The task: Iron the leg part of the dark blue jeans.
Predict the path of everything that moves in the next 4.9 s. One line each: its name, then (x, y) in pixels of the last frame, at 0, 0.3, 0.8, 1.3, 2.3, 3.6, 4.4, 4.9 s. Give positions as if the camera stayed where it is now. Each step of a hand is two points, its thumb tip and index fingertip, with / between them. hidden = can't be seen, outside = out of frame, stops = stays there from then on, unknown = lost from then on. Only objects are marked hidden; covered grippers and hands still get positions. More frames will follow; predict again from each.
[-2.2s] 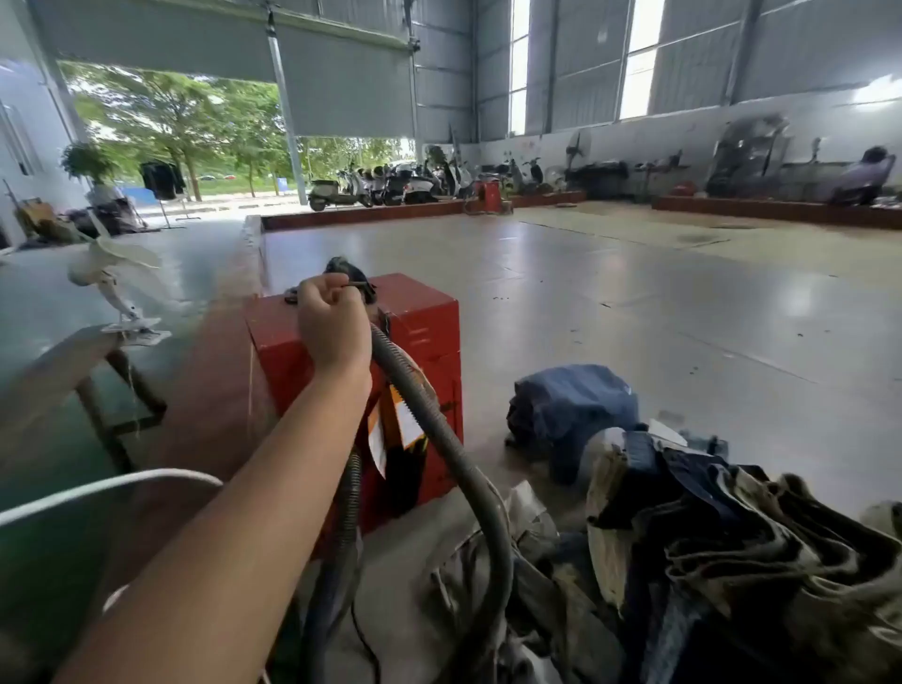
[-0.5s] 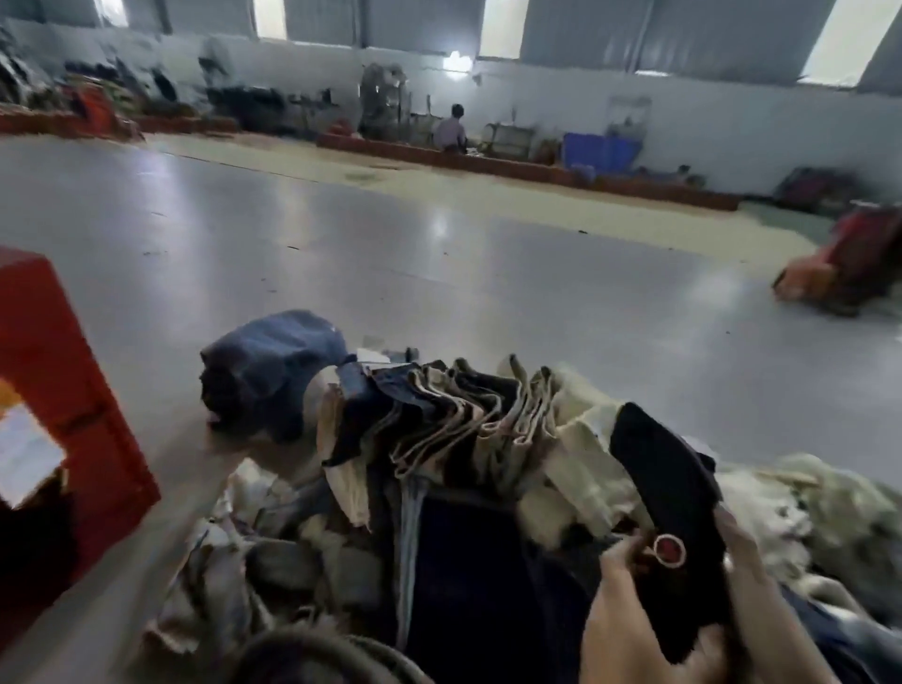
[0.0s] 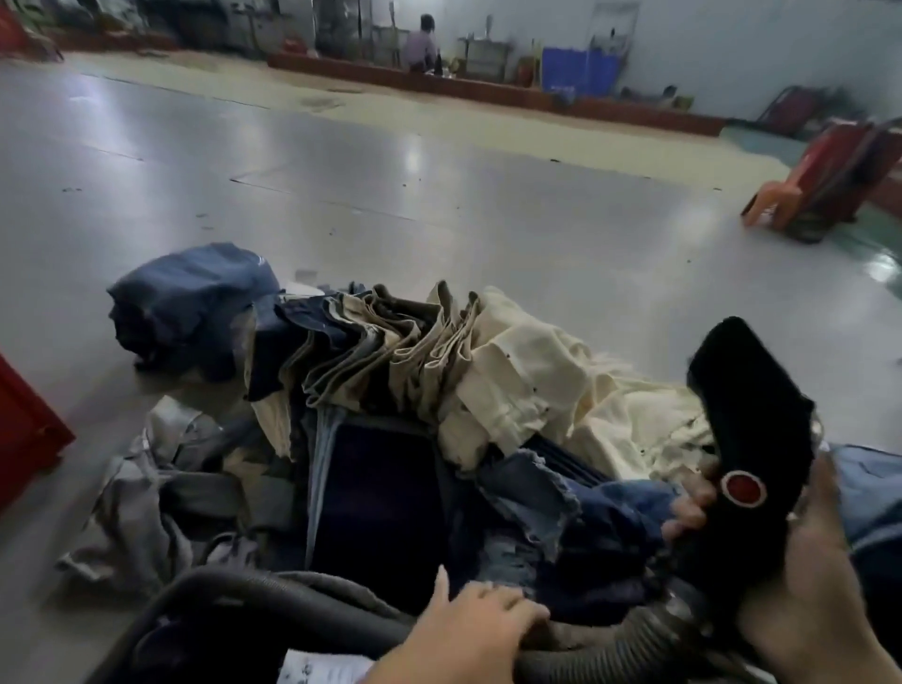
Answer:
black handheld steamer nozzle with hose: (550, 485) (591, 525) (654, 585) (666, 557) (731, 565) (632, 554) (596, 527) (607, 479)
dark blue ripped jeans with frayed hems: (578, 543) (578, 543) (578, 543) (624, 568) (630, 540) (595, 546) (554, 532) (536, 524)

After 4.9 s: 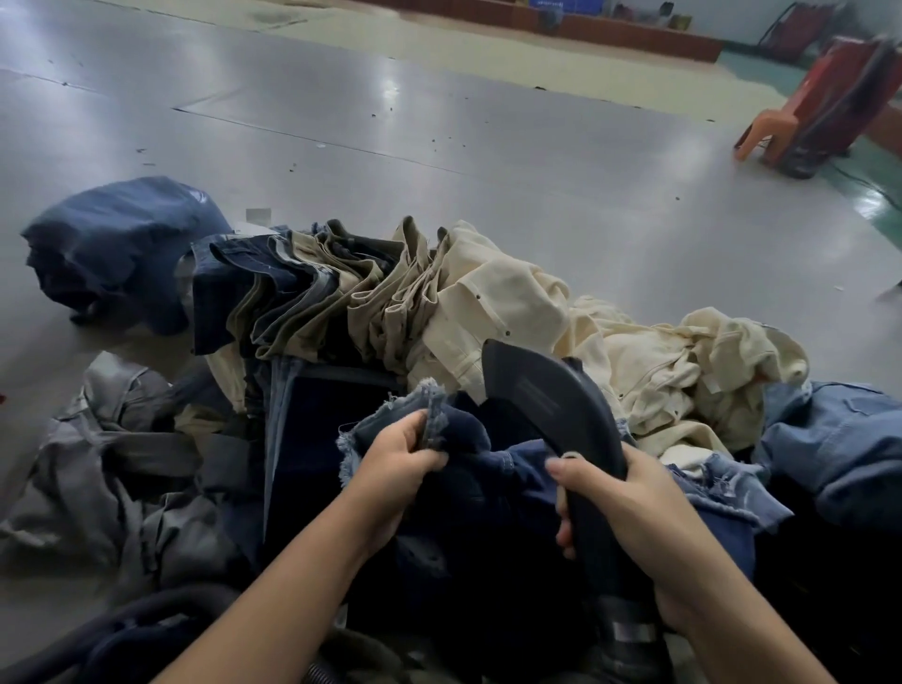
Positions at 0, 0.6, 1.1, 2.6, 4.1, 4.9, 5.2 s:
black handheld steamer nozzle with hose: (578, 430) (555, 480) (586, 427) (545, 473) (549, 463) (545, 478) (529, 484)
dark blue ripped jeans with frayed hems: (472, 501) (483, 518) (493, 507) (468, 515) (478, 527) (469, 525) (466, 533)
left hand: (445, 458)/(466, 427) (463, 455)/(478, 409) (457, 462)/(472, 424) (453, 436)/(470, 433) (465, 454)/(480, 421) (435, 444)/(456, 426) (451, 460)/(460, 398)
right hand: (541, 461)/(555, 473) (511, 520)/(533, 526) (542, 459)/(555, 478) (506, 512)/(524, 519) (514, 492)/(533, 518) (506, 516)/(524, 526) (494, 521)/(512, 535)

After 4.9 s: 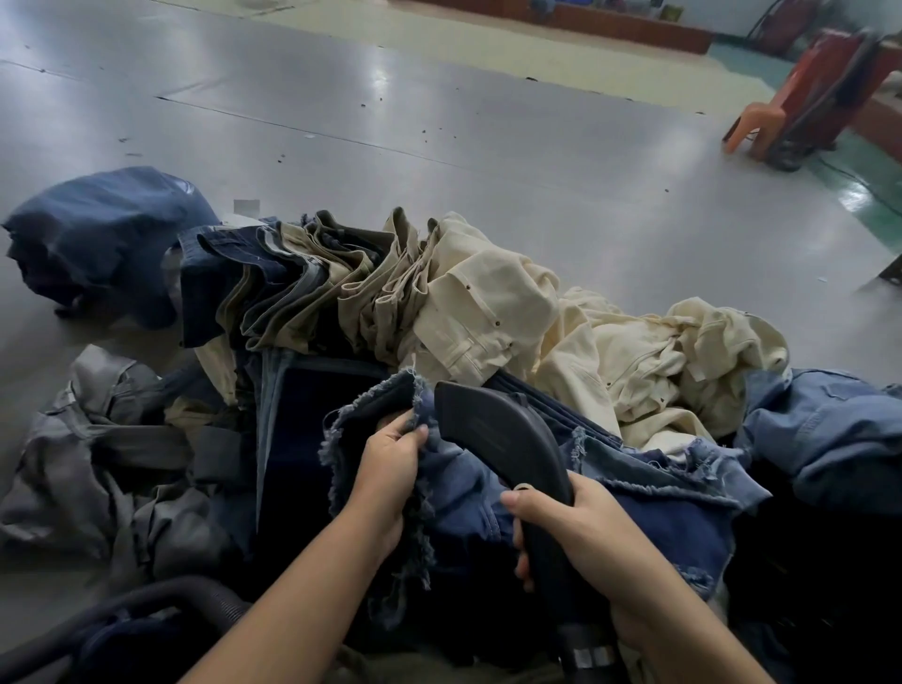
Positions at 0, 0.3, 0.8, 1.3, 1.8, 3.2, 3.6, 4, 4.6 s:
black handheld steamer nozzle with hose: (530, 460) (515, 466) (543, 450) (515, 461) (517, 464) (534, 419) (564, 379) (529, 428) (573, 374)
dark blue ripped jeans with frayed hems: (458, 508) (455, 516) (466, 517) (454, 521) (454, 522) (464, 477) (467, 480) (466, 489) (472, 487)
left hand: (425, 431)/(445, 413) (440, 446)/(449, 385) (425, 457)/(434, 434) (430, 431)/(454, 415) (430, 436)/(429, 413) (450, 395)/(454, 358) (470, 428)/(482, 403) (455, 406)/(468, 374) (428, 424)/(449, 392)
right hand: (492, 497)/(510, 506) (481, 501)/(499, 515) (511, 482)/(527, 499) (483, 497)/(499, 511) (483, 505)/(501, 519) (499, 464)/(516, 466) (515, 421)/(537, 443) (496, 471)/(514, 473) (535, 411)/(549, 433)

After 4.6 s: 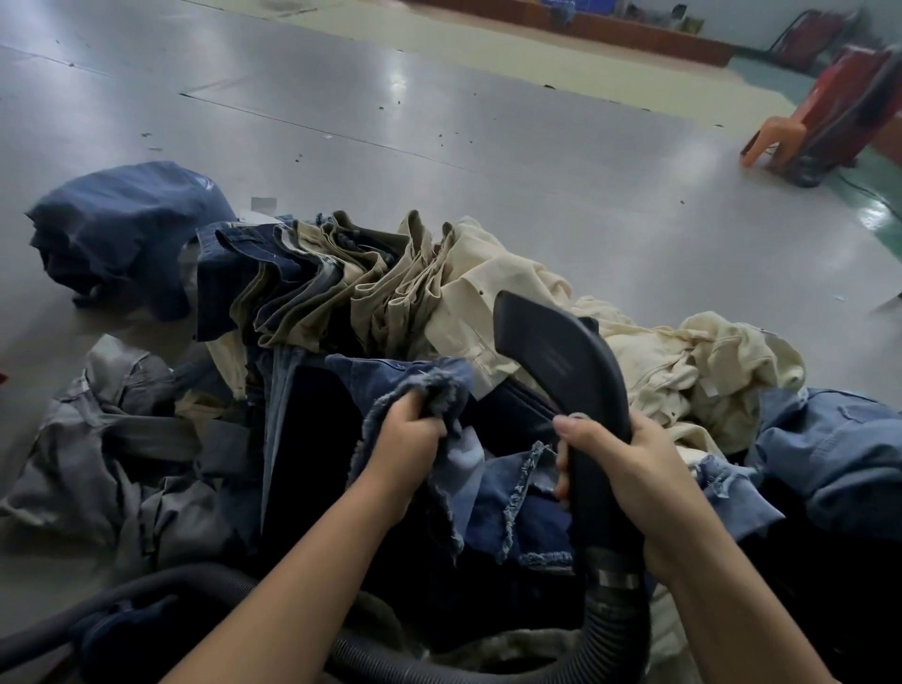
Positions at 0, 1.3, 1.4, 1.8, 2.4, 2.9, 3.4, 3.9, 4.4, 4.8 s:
black handheld steamer nozzle with hose: (588, 385) (536, 456) (540, 446) (575, 397) (579, 390) (567, 414) (550, 438) (586, 405) (583, 394) (579, 413)
left hand: (437, 428)/(460, 397) (444, 419)/(449, 406) (455, 429)/(447, 417) (469, 436)/(480, 425) (474, 445)/(469, 452) (416, 391)/(454, 399) (458, 415)/(479, 373) (459, 428)/(489, 375) (470, 443)/(507, 401) (451, 391)/(475, 394)
right hand: (548, 420)/(560, 443) (506, 501)/(522, 497) (505, 489)/(521, 489) (534, 433)/(548, 451) (541, 423)/(553, 444) (533, 455)/(548, 464) (514, 483)/(532, 482) (547, 445)/(565, 455) (545, 425)/(558, 446) (546, 449)/(563, 472)

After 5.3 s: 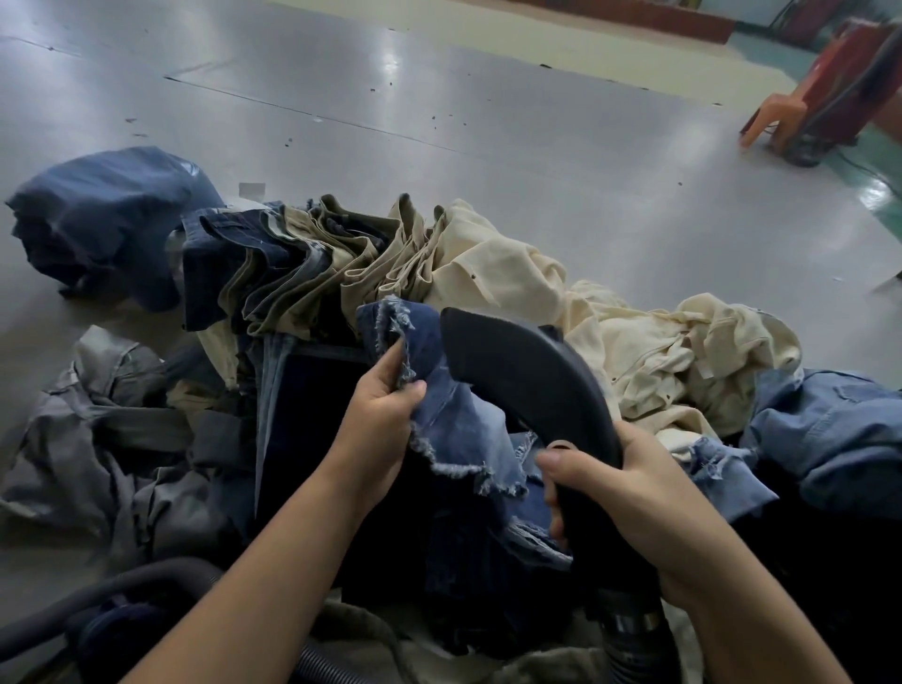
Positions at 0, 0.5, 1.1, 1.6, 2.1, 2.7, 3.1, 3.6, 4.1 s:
black handheld steamer nozzle with hose: (561, 403) (573, 375) (553, 403) (559, 385) (548, 403) (580, 379) (595, 372) (552, 407) (625, 372)
dark blue ripped jeans with frayed hems: (465, 465) (475, 476) (465, 476) (478, 476) (478, 486) (464, 484) (419, 440) (426, 459) (441, 426)
left hand: (430, 380)/(455, 334) (470, 415)/(496, 365) (425, 370)/(438, 365) (460, 414)/(483, 362) (459, 409)/(474, 359) (427, 414)/(446, 434) (388, 291)/(373, 311) (418, 408)/(465, 432) (447, 427)/(461, 431)
right hand: (528, 467)/(543, 465) (529, 412)/(547, 435) (515, 444)/(531, 462) (523, 422)/(537, 445) (513, 439)/(528, 456) (561, 409)/(516, 405) (559, 424)/(566, 436) (524, 449)/(521, 457) (576, 445)/(595, 459)

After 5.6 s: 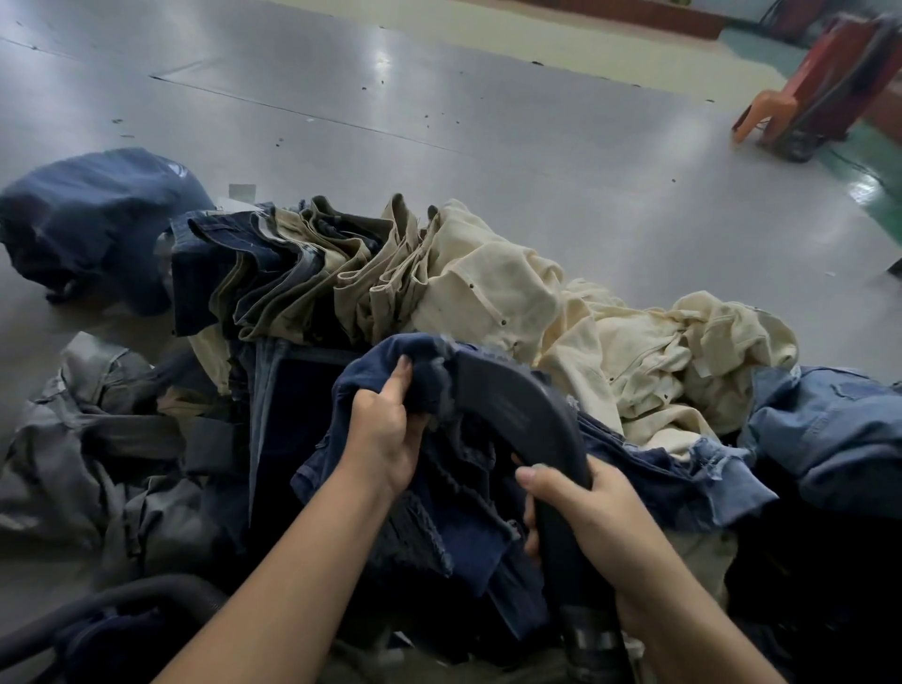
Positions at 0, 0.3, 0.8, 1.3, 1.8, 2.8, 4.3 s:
black handheld steamer nozzle with hose: (544, 434) (596, 389) (623, 390) (538, 362) (563, 325) (577, 403) (651, 305)
dark blue ripped jeans with frayed hems: (444, 487) (456, 483) (429, 474) (439, 472) (460, 481) (434, 480) (453, 456)
left hand: (408, 359)/(431, 358) (422, 364)/(441, 364) (390, 347)/(410, 359) (471, 415)/(493, 406) (493, 426)/(477, 419) (397, 363)/(422, 365) (427, 378)/(444, 395)
right hand: (514, 470)/(527, 492) (558, 422)/(570, 455) (586, 439)/(588, 451) (500, 385)/(491, 389) (530, 358)/(515, 364) (546, 436)/(562, 454) (599, 338)/(581, 328)

